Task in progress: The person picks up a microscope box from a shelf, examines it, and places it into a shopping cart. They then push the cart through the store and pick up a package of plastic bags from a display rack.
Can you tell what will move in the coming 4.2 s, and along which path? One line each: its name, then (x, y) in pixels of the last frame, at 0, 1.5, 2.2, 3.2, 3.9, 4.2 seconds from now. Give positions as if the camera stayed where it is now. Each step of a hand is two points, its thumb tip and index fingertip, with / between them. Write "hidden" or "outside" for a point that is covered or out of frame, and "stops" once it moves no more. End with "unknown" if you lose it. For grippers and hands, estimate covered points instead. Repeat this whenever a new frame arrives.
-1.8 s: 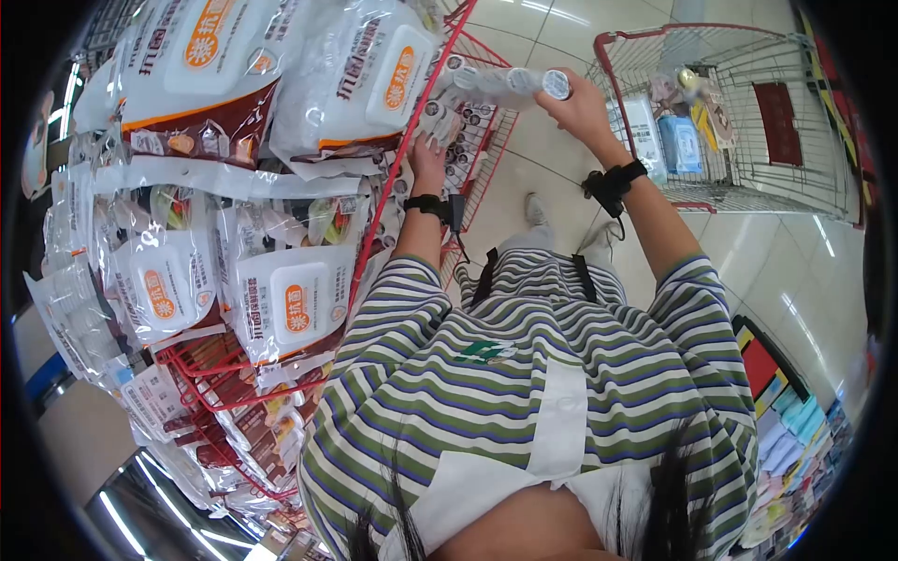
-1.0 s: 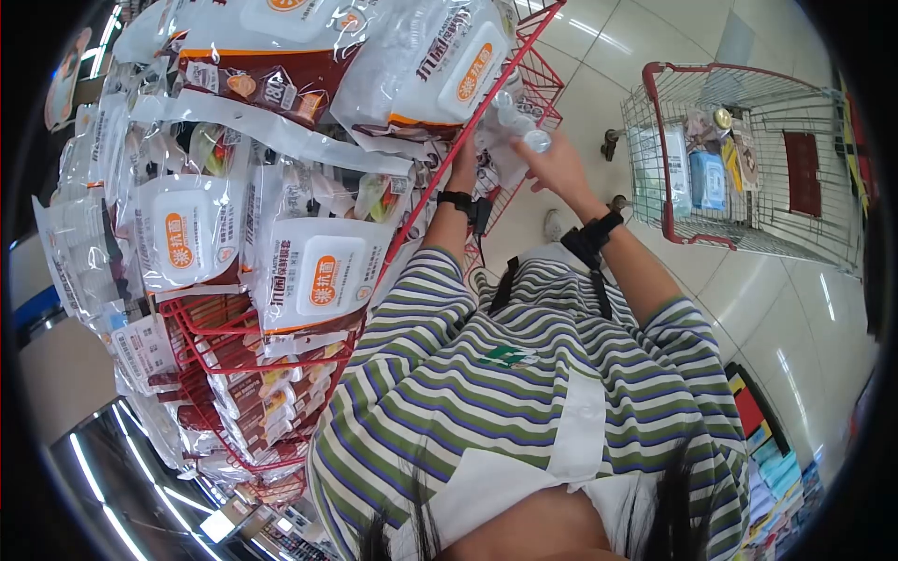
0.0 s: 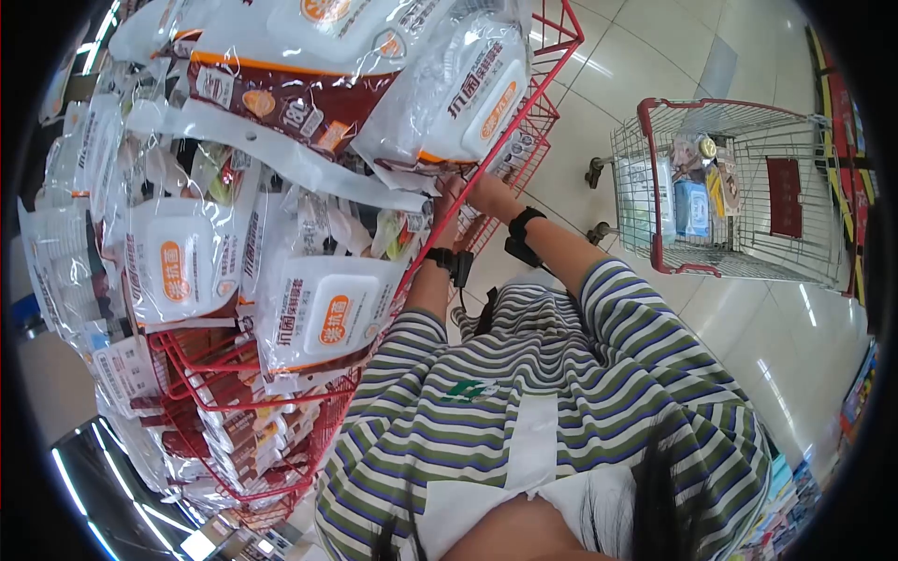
clear pack of white plastic bag rolls: hidden (501, 201) (503, 257) (571, 396) (537, 414) (534, 427)
left hand: (456, 178)/(459, 180) (485, 233)/(478, 213) (487, 296)/(480, 281) (460, 425)/(457, 409) (527, 425)/(515, 404) (521, 433)/(513, 409)
right hand: (456, 187)/(474, 184) (628, 274)/(623, 274) (632, 292)/(629, 291) (636, 380)/(621, 357) (572, 434)/(574, 416) (563, 449)/(566, 430)

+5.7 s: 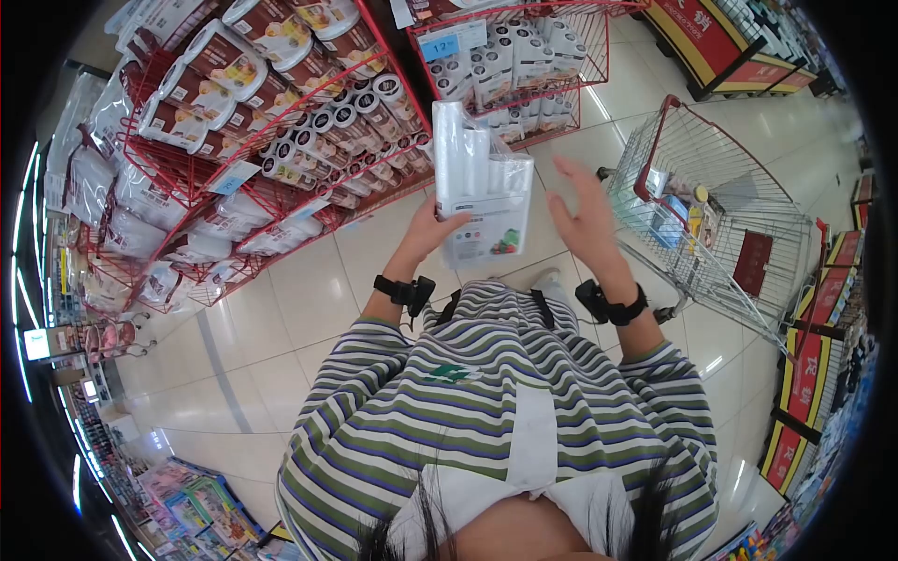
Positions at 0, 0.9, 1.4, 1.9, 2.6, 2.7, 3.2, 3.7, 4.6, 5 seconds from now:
clear pack of white plastic bag rolls: (480, 189) (448, 192) (437, 166) (406, 162) (405, 166) (407, 166) (427, 188) (391, 256) (391, 294) (395, 309)
left hand: (468, 216)/(460, 198) (435, 218)/(427, 204) (422, 196)/(414, 181) (380, 188)/(378, 178) (357, 192)/(376, 182) (358, 193)/(379, 182) (391, 203)/(404, 199) (401, 283)/(379, 276) (398, 305)/(377, 299) (411, 340)/(393, 329)

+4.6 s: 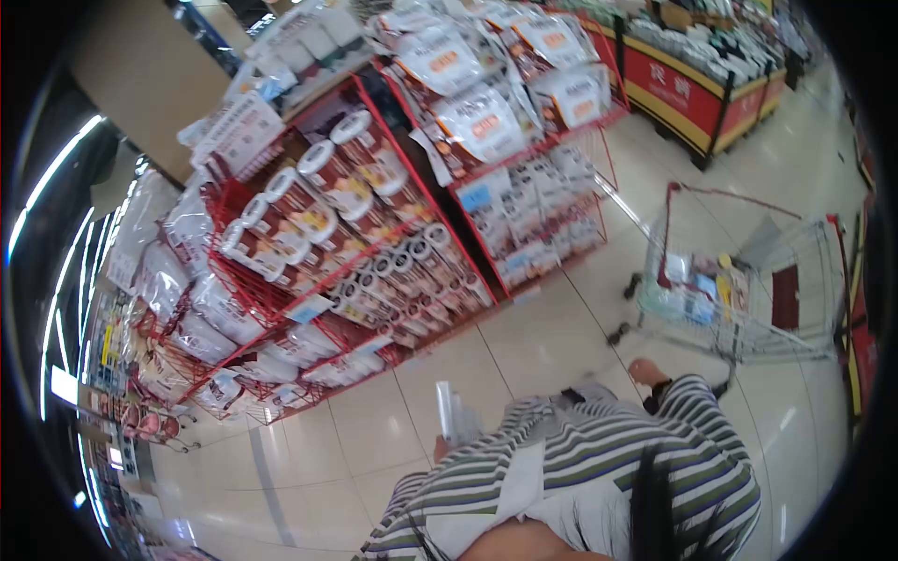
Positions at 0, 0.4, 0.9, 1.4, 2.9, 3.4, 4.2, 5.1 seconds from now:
clear pack of white plastic bag rolls: (453, 415) (457, 430) (483, 421) (550, 441) (733, 285) (728, 288) (727, 274) (725, 218)
wire shopping cart with red trim: (739, 285) (739, 285) (739, 285) (739, 285) (772, 280) (775, 265) (780, 244) (771, 212)
left hand: (460, 424)/(440, 420) (473, 456)/(455, 448) (483, 444)/(466, 435) (551, 464)/(533, 457) (728, 294)/(714, 280) (720, 290)/(722, 293) (724, 272)/(720, 275) (724, 215)/(718, 225)
right hand: (631, 369)/(633, 375) (657, 432)/(656, 439) (685, 442)/(681, 445) (781, 406)/(788, 396) (794, 349)/(802, 350) (799, 338)/(804, 343) (809, 306)/(815, 317) (814, 275)/(815, 272)

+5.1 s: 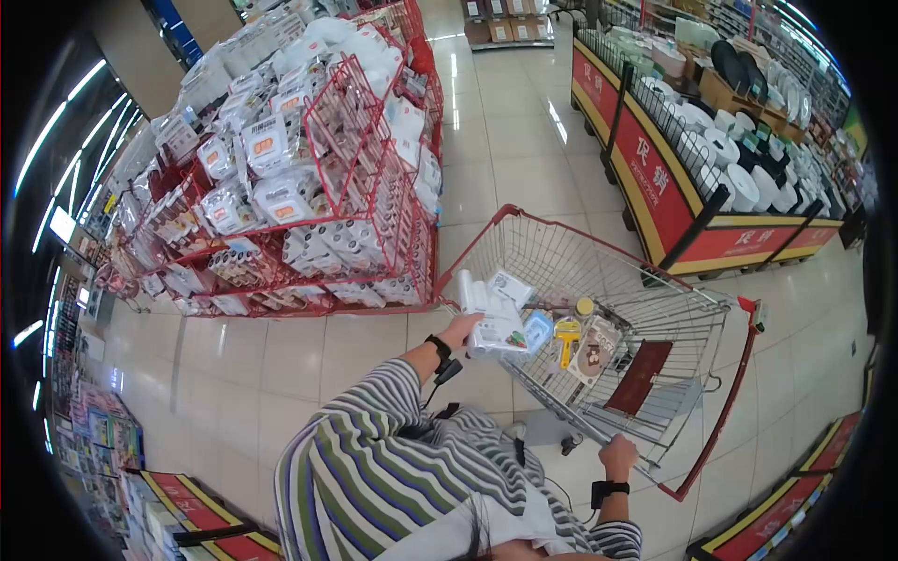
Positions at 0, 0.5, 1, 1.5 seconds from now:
clear pack of white plastic bag rolls: (491, 318) (484, 278) (567, 272) (606, 262)
wire shopping cart with red trim: (596, 344) (598, 290) (592, 228) (607, 190)
left hand: (482, 316)/(483, 320) (469, 279)/(472, 279) (547, 274)/(553, 273) (594, 254)/(592, 251)
right hand: (603, 450)/(612, 448) (593, 384)/(600, 378) (695, 343)/(699, 306) (664, 269)/(668, 267)

